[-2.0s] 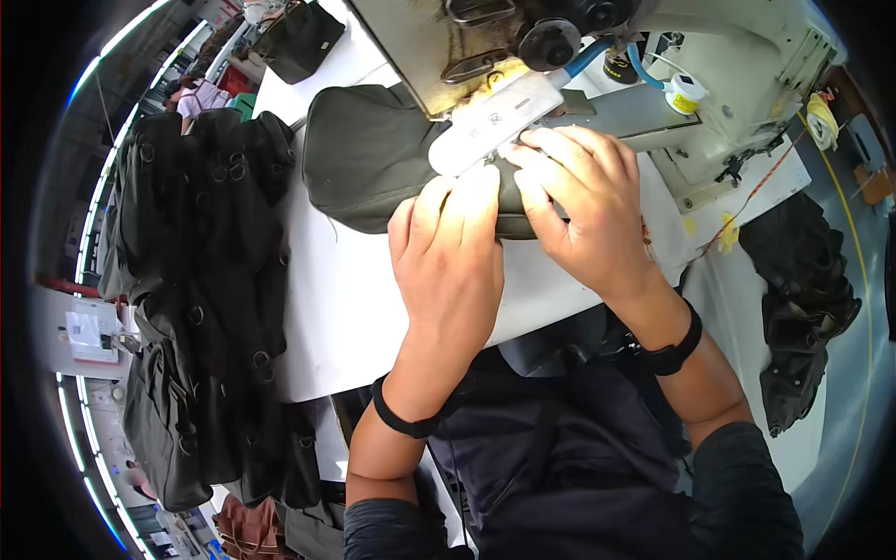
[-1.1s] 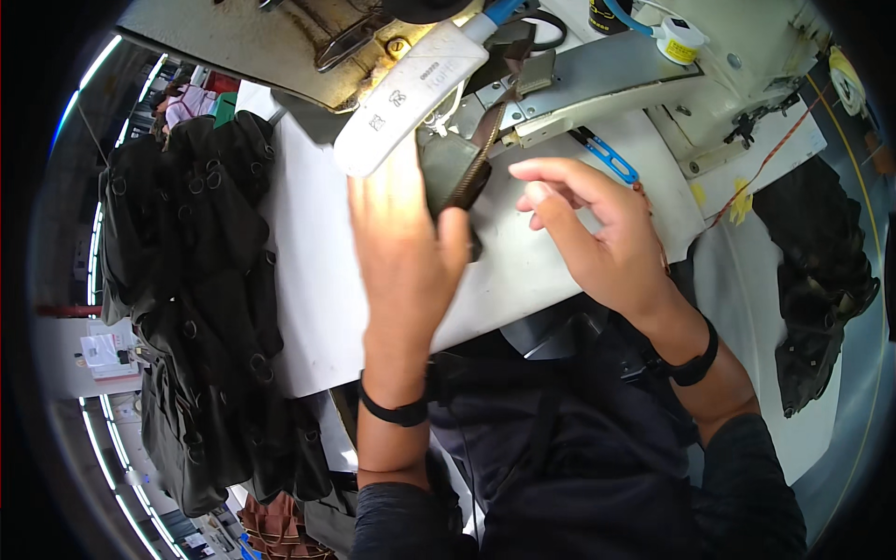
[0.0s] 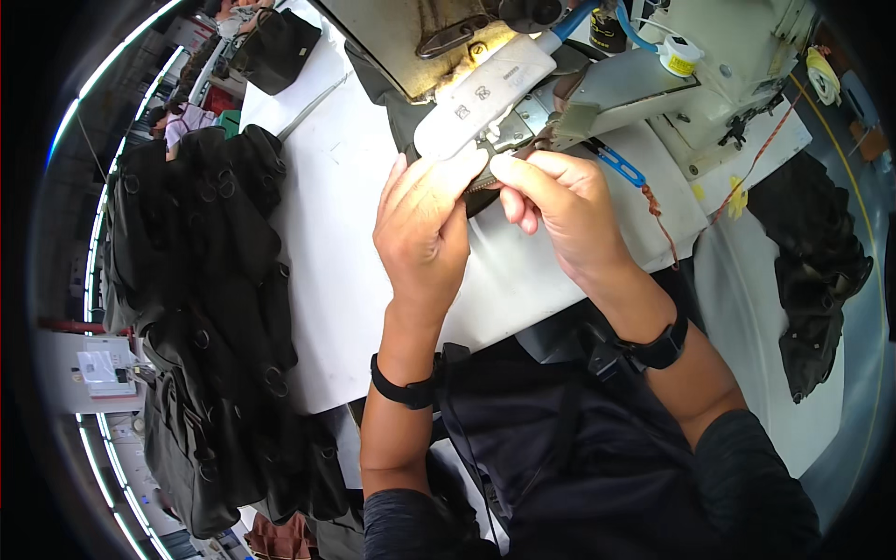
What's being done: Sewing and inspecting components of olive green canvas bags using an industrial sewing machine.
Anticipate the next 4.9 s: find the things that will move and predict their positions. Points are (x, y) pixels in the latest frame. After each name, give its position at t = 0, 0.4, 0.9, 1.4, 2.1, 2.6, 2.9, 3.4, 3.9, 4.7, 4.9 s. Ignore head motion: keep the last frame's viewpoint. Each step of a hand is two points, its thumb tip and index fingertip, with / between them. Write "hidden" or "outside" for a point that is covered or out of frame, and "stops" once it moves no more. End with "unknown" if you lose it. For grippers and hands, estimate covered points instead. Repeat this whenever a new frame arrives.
olive green canvas bag: (427, 126) (417, 121) (416, 115) (412, 119) (402, 111) (405, 110) (404, 100) (404, 92) (398, 88) (396, 91) (384, 84)
left hand: (455, 187)/(476, 161) (454, 189)/(475, 162) (469, 183)/(475, 163) (471, 186)/(478, 166) (467, 171)/(469, 157) (467, 168)/(468, 151) (464, 168)/(471, 146) (461, 168)/(460, 143) (471, 230)/(453, 111) (459, 167)/(464, 109) (448, 163)/(455, 113)
right hand: (499, 160)/(503, 196) (499, 157)/(501, 200) (508, 150)/(522, 204) (499, 161)/(503, 188) (526, 153)/(520, 181) (526, 102)/(528, 125) (531, 112)/(500, 109) (548, 132)/(513, 124) unknown

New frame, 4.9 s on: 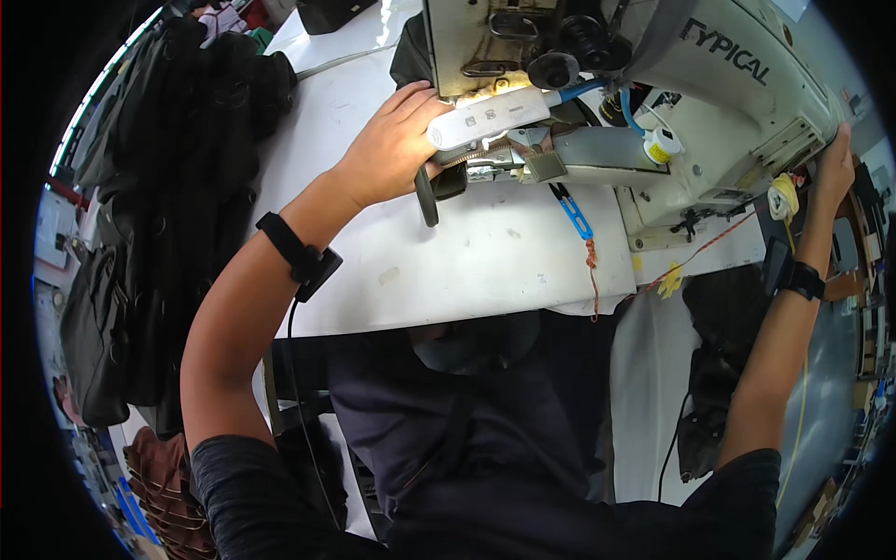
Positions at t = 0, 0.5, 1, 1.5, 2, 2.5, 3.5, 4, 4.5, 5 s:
olive green canvas bag: (416, 73) (359, 86) (319, 150) (321, 158) (319, 155) (315, 160) (320, 176) (313, 176) (315, 176) (318, 168)
blue thread snips: (571, 211) (571, 211) (571, 211) (536, 211) (425, 188) (429, 194) (550, 225) stops
left hand: (434, 160)/(460, 121) (375, 136)/(374, 123) (359, 227)/(386, 181) (362, 235)/(389, 202) (363, 234)/(389, 199) (354, 242)/(374, 209) (289, 279)/(241, 230) (221, 257)/(229, 230) (174, 214)/(161, 208) (203, 169)/(199, 153)
right hand: (844, 119)/(835, 125) (830, 98)/(825, 111) (719, 249)/(712, 239) (553, 213)/(545, 211) (428, 183)/(430, 212) (435, 194)/(431, 219) (537, 224)/(554, 223) stops

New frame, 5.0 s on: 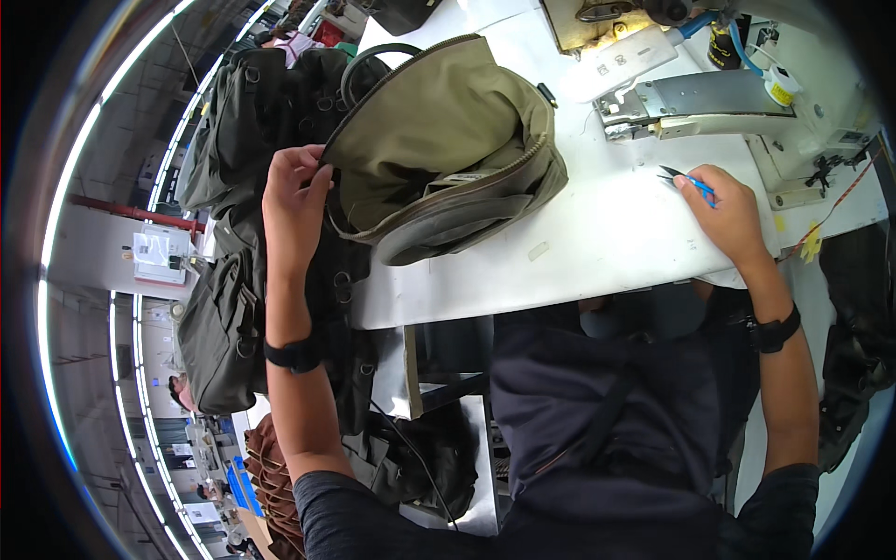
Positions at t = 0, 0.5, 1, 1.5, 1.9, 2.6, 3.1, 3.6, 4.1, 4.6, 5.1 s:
olive green canvas bag: (445, 151) (467, 165) (456, 156) (461, 159) (476, 135) (450, 8) outside (447, 8) stops
olive green canvas bag: hidden hidden (239, 131) (239, 131) (239, 131) (239, 131) (239, 131) (228, 141) (257, 60) (461, 201) (473, 213)
blue thread snips: (692, 186) (693, 185) (694, 182) (692, 188) (696, 190) (750, 239) (714, 203) (696, 189) (687, 188) (696, 168) (718, 160)
left hand: (323, 170)/(315, 156) (413, 243)/(389, 220) (386, 206)/(378, 173) (394, 249)/(400, 195) (398, 159)/(381, 162) outside outside (293, 76)/(242, 75) (220, 133)/(206, 83) (422, 309)/(446, 265) (550, 298)/(543, 284)
right hand: (680, 182)/(692, 184) (680, 182)/(692, 185) (684, 179)/(695, 182) (686, 184)/(693, 185) (688, 187)/(695, 190) (737, 240)/(742, 255) (711, 199)/(715, 206) (691, 182)/(698, 184) (683, 181)/(688, 184) (691, 166)/(693, 157) (644, 209)/(639, 182)

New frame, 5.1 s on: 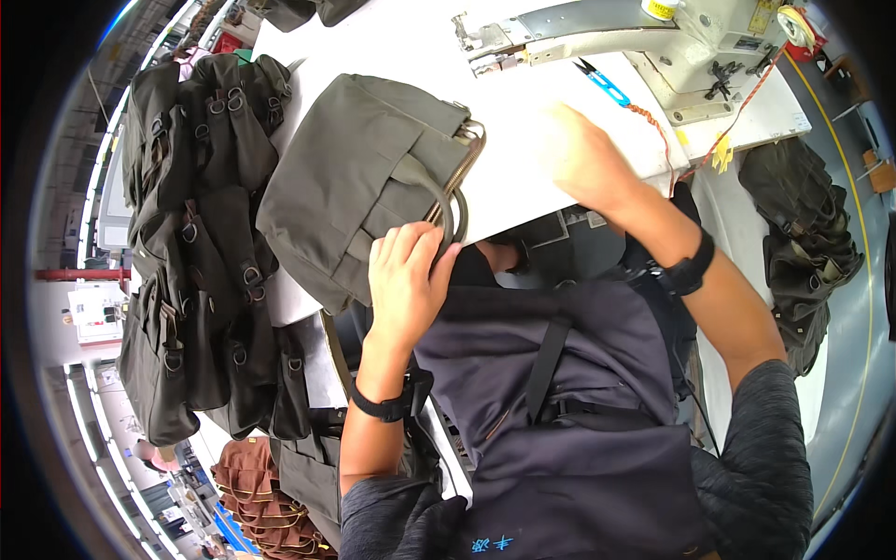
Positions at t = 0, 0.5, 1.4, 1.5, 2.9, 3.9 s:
olive green canvas bag: (364, 182) (359, 196) (333, 201) (331, 199) (399, 256) (388, 261)
left hand: (452, 248)/(442, 234) (460, 308)/(446, 283) (426, 267)/(383, 206) (432, 271)/(389, 207) (335, 136)/(342, 95) (344, 132)/(341, 113)
right hand: (533, 143)/(524, 119) (439, 177)/(445, 184) (415, 199)/(399, 138) (411, 197)/(396, 136) (398, 112)/(404, 116) (379, 96)/(382, 94)

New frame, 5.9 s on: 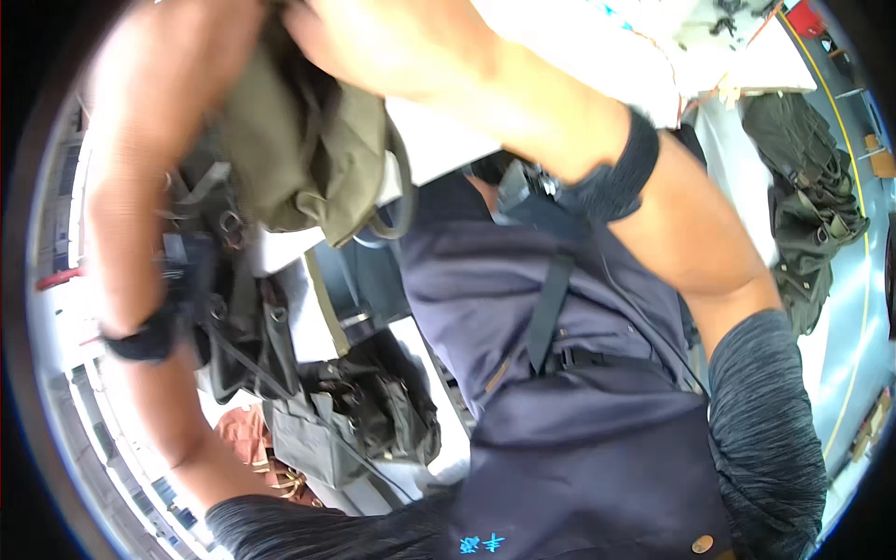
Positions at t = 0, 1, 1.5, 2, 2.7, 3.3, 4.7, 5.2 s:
olive green canvas bag: (301, 133) (326, 86) (338, 5) outside outside outside outside outside
right hand: (303, 12)/(321, 5) (445, 114)/(440, 86) outside outside outside outside outside outside

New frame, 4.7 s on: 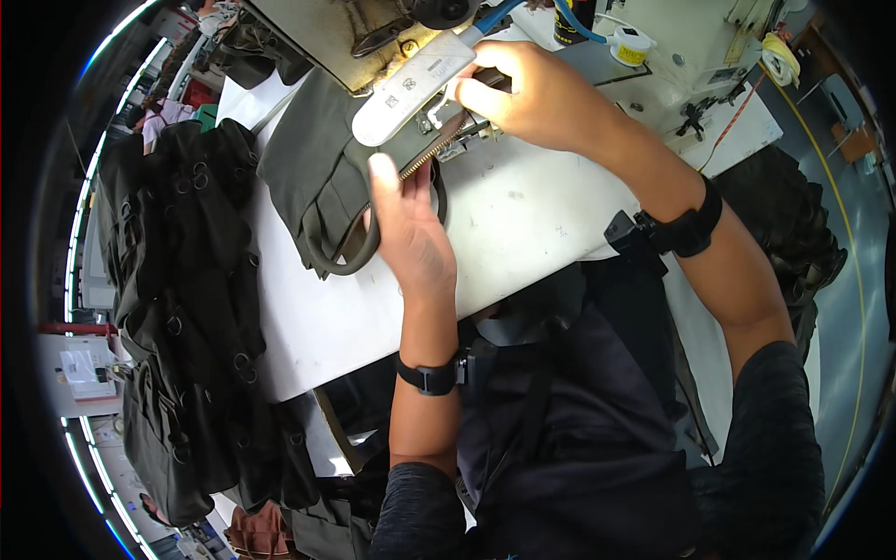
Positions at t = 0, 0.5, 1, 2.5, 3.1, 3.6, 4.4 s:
left hand: (363, 160)/(378, 128) (384, 114)/(406, 83) (407, 123)/(416, 108) (420, 149)/(420, 136) (448, 191)/(432, 180) (406, 146)/(399, 138) (436, 180)/(421, 152)
right hand: (455, 97)/(470, 99) (452, 99)/(460, 98) (436, 82)/(464, 89) (450, 89)/(444, 74) (447, 84)/(451, 74) stops

